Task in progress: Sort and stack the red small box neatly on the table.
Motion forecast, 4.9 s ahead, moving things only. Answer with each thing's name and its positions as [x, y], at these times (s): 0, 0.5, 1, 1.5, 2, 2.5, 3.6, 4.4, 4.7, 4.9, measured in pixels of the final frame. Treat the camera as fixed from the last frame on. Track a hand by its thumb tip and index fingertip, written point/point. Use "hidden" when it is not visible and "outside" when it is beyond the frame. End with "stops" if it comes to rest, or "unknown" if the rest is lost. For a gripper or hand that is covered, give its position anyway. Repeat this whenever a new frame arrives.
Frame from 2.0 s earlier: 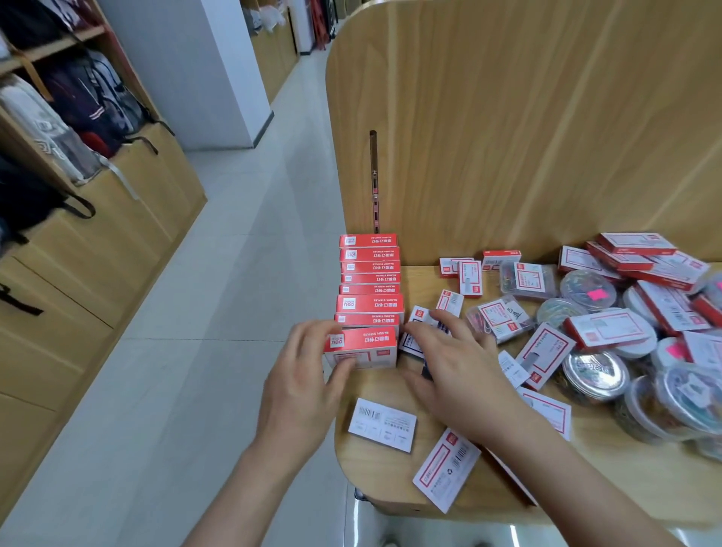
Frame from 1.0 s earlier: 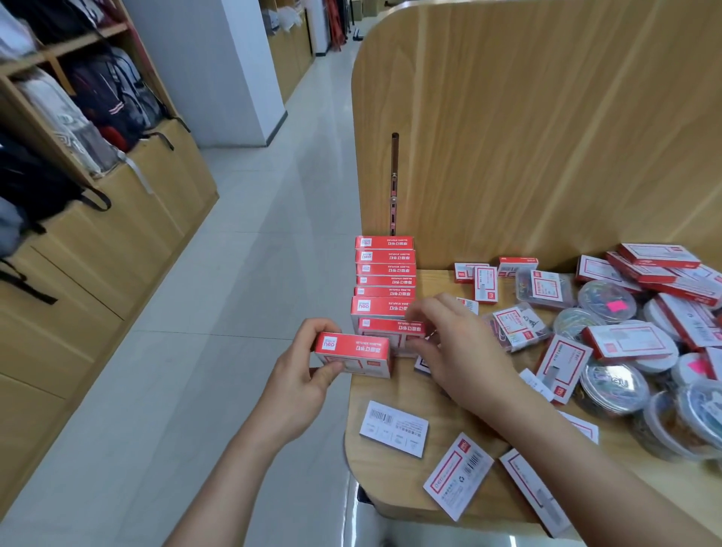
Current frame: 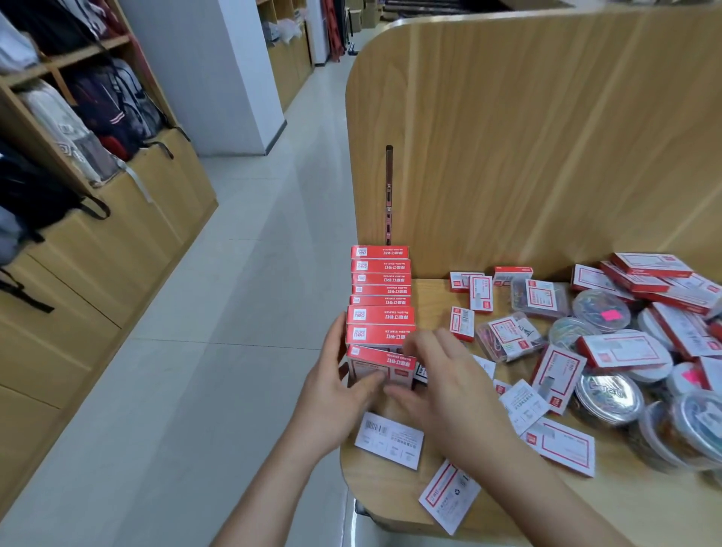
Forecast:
large red staple box: [379, 335] [383, 336] [379, 341] [426, 265] [450, 248] [464, 251] [387, 268] stops
large red staple box: [380, 316] [381, 316] [378, 319] [438, 225] [455, 213] [472, 220] [376, 250] stops
slim red staple box: [381, 365] [383, 368] [369, 369] [377, 338] [389, 321] [393, 330] [377, 353] stops
left hand: [387, 372]/[357, 308] [379, 371]/[380, 330] [357, 371]/[359, 349] [362, 345]/[359, 329] [396, 339]/[378, 244] [398, 340]/[406, 247] [408, 374]/[353, 281] [401, 370]/[349, 291] [397, 373]/[379, 303] [399, 376]/[382, 308]
right hand: [385, 385]/[401, 357] [391, 347]/[386, 294] [383, 359]/[384, 299] [444, 288]/[450, 234] [461, 265]/[463, 216] [474, 266]/[478, 224] [404, 269]/[411, 260] [394, 308]/[389, 283] [417, 362]/[404, 324] [414, 386]/[411, 321]

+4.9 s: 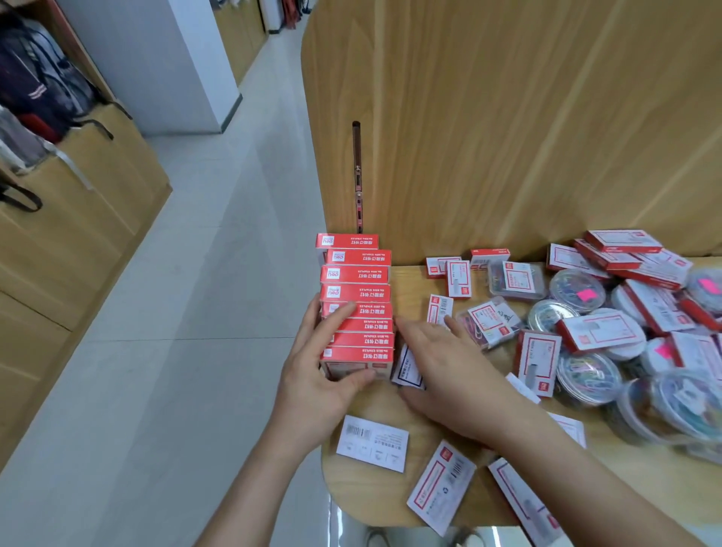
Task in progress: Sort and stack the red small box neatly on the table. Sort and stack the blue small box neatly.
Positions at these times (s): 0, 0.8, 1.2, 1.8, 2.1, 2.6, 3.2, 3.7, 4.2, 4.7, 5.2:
small red and white box: [441, 486] [441, 486] [441, 486] [441, 486] [441, 486] [441, 486] [448, 486] [460, 470] [485, 478] [523, 491] [478, 475]
small red and white box: [527, 501] [527, 501] [527, 501] [527, 501] [527, 501] [527, 501] [548, 520] [605, 488] [638, 479] [655, 504] [587, 507]
left hand: [380, 375]/[357, 304] [358, 335]/[322, 277] [345, 242]/[348, 238] [403, 364]/[347, 277] [396, 367]/[335, 272] [393, 376]/[352, 276] outside/[467, 480] [443, 531]/[480, 450] [574, 464]/[582, 447] [609, 520]/[589, 460] [475, 487]/[454, 440]
right hand: [395, 384]/[388, 315] [390, 369]/[401, 273] [364, 283]/[363, 267] [373, 250]/[388, 232] [369, 254]/[360, 248] [456, 265]/[451, 231] outside/[522, 486] [594, 473]/[572, 454] [656, 432]/[589, 446] [600, 503]/[573, 440] [571, 487]/[548, 454]

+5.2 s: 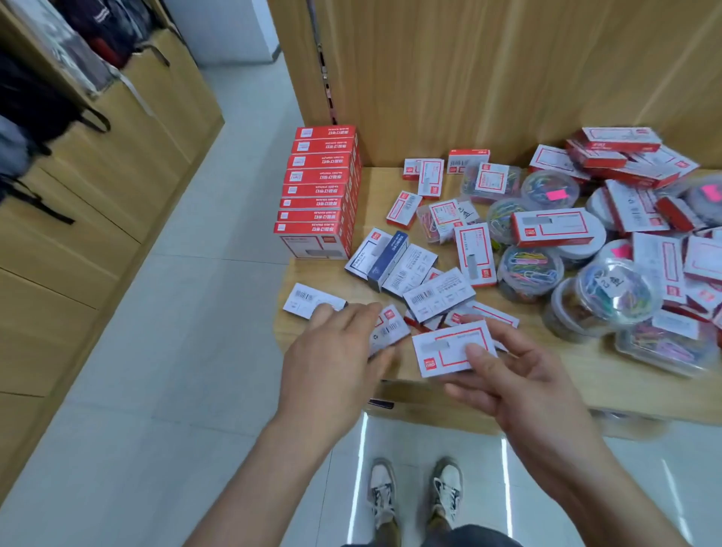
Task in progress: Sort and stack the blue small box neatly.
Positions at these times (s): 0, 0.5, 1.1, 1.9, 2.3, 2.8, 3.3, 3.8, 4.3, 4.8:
small red and white box: [386, 329] [325, 314] [404, 316] [431, 344] [427, 340] [501, 344] [517, 352] [558, 375] [571, 388] hidden
small red and white box: [455, 348] [440, 334] [429, 330] [427, 352] [419, 344] [490, 354] [499, 362] hidden hidden hidden
small red and white box: [487, 315] [487, 315] [487, 315] [487, 315] [487, 315] [487, 315] [487, 315] [493, 326] [526, 351] [515, 355]
small blue and white box: [312, 302] [312, 302] [312, 302] [325, 304] [342, 308] stops
small blue and white box: [439, 294] [439, 294] [439, 294] [439, 294] [439, 294] [446, 296] [392, 344] [386, 336] [379, 326] [379, 326]
left hand: [391, 347]/[381, 309] [333, 326]/[344, 256] [408, 361]/[385, 295] [326, 310]/[336, 279] [327, 297]/[343, 285] [443, 330]/[432, 285] [364, 365]/[387, 340] [485, 328]/[501, 291] [509, 368]/[525, 316] [517, 402]/[528, 317]
right hand: [464, 347]/[454, 321] [445, 342]/[446, 306] [413, 333]/[425, 270] [438, 340]/[425, 295] [420, 335]/[415, 289] [500, 338]/[484, 312] [505, 349]/[504, 331] [582, 343]/[542, 347] [579, 330]/[519, 340] [517, 339]/[498, 332]

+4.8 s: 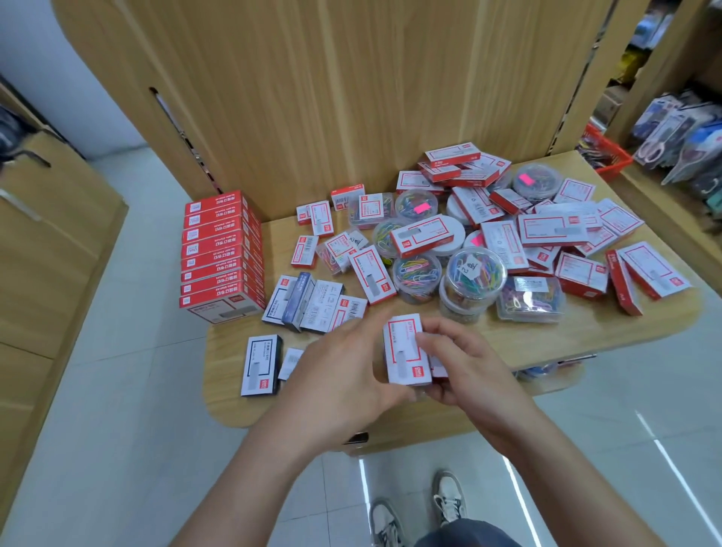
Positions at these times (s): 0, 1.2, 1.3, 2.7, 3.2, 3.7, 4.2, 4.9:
small red and white box: [407, 350] [397, 327] [403, 330] hidden hidden hidden hidden hidden
small red and white box: [349, 311] [345, 323] [356, 330] hidden hidden hidden hidden hidden
small red and white box: [372, 274] [372, 274] [372, 274] [381, 322] [388, 340] [401, 329] [394, 345] [440, 178]
small blue and white box: [280, 299] [280, 299] [280, 299] [280, 299] [280, 299] [280, 299] [280, 299] [319, 326]
left hand: [424, 389]/[412, 314] [315, 294]/[337, 325] [331, 297]/[344, 329] [408, 342]/[361, 281] [387, 355]/[387, 290] [394, 357]/[386, 278] [392, 361]/[390, 305] [340, 206]/[322, 203]
right hand: [415, 335]/[399, 334] [402, 327]/[387, 319] [397, 311]/[380, 317] [399, 308]/[384, 306] [388, 365]/[375, 290] [392, 351]/[396, 287] [402, 375]/[384, 302] [447, 223]/[428, 156]

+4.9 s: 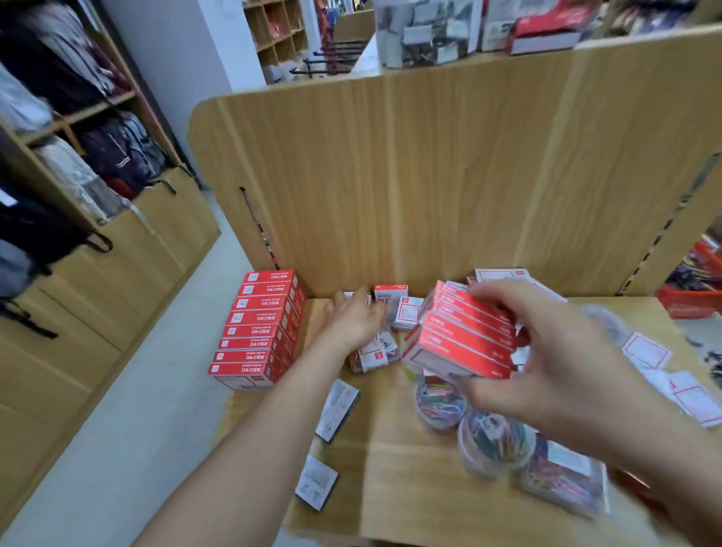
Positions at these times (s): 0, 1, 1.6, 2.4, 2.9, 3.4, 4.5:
small red and white box: [463, 336] [313, 305] [317, 298] [318, 304] stops
small blue and white box: [313, 391] [313, 391] [313, 391] [313, 391] [313, 391] [313, 391] [378, 421]
small blue and white box: [331, 406] [331, 406] [331, 406] [331, 406] [331, 406] [331, 406] [335, 420]
small blue and white box: [336, 409] [275, 389] stops
clear rectangular paper clip case: [373, 353] [370, 376] [370, 376] [370, 376] [368, 384] [366, 393] [354, 396]
left hand: [380, 301]/[366, 290] [223, 292]/[225, 274] [260, 281]/[266, 277] [247, 370]/[233, 318] [237, 376]/[229, 324] [252, 388]/[273, 358] [332, 450]/[338, 400]
right hand: [458, 392]/[452, 314] [301, 317]/[314, 284] [311, 311]/[325, 281] [231, 371]/[241, 312] [315, 369]/[294, 329] [383, 419]/[362, 376] [373, 407]/[390, 368]

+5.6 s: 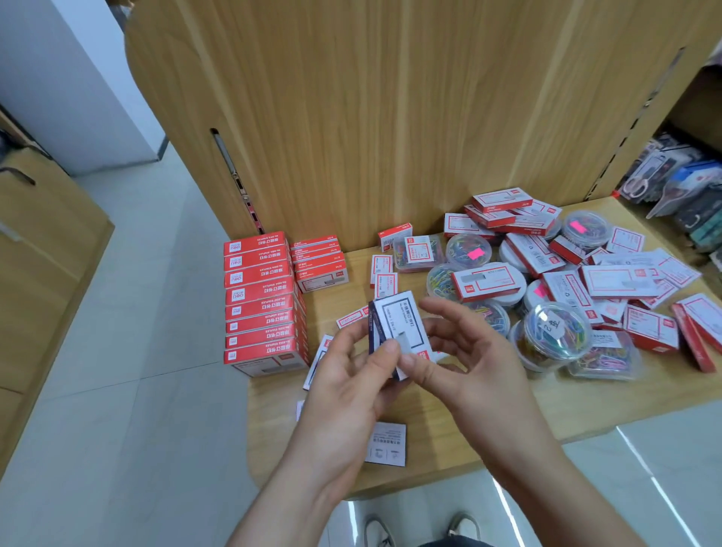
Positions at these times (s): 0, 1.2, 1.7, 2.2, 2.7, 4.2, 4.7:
small blue and white box: hidden [292, 433] [358, 404] [372, 391] [363, 396] [461, 379] [479, 379]
small blue and white box: [386, 443] [386, 443] [386, 443] [386, 443] [386, 443] [381, 381] [419, 375]
small blue and white box: [380, 330] [399, 410] [412, 422] [402, 420] hidden hidden hidden
small blue and white box: [404, 330] [390, 392] [399, 410] [415, 400] [406, 386] hidden hidden
left hand: [394, 343]/[395, 315] [295, 456]/[289, 410] [387, 450]/[367, 364] [390, 436]/[372, 361] [399, 447]/[357, 352] [408, 386]/[387, 363] [426, 369]/[411, 373]
right hand: [397, 356]/[413, 303] [400, 380]/[384, 385] [395, 357]/[374, 408] [382, 420]/[382, 390] [386, 387]/[397, 378] [471, 385]/[448, 364] [454, 384]/[438, 366]

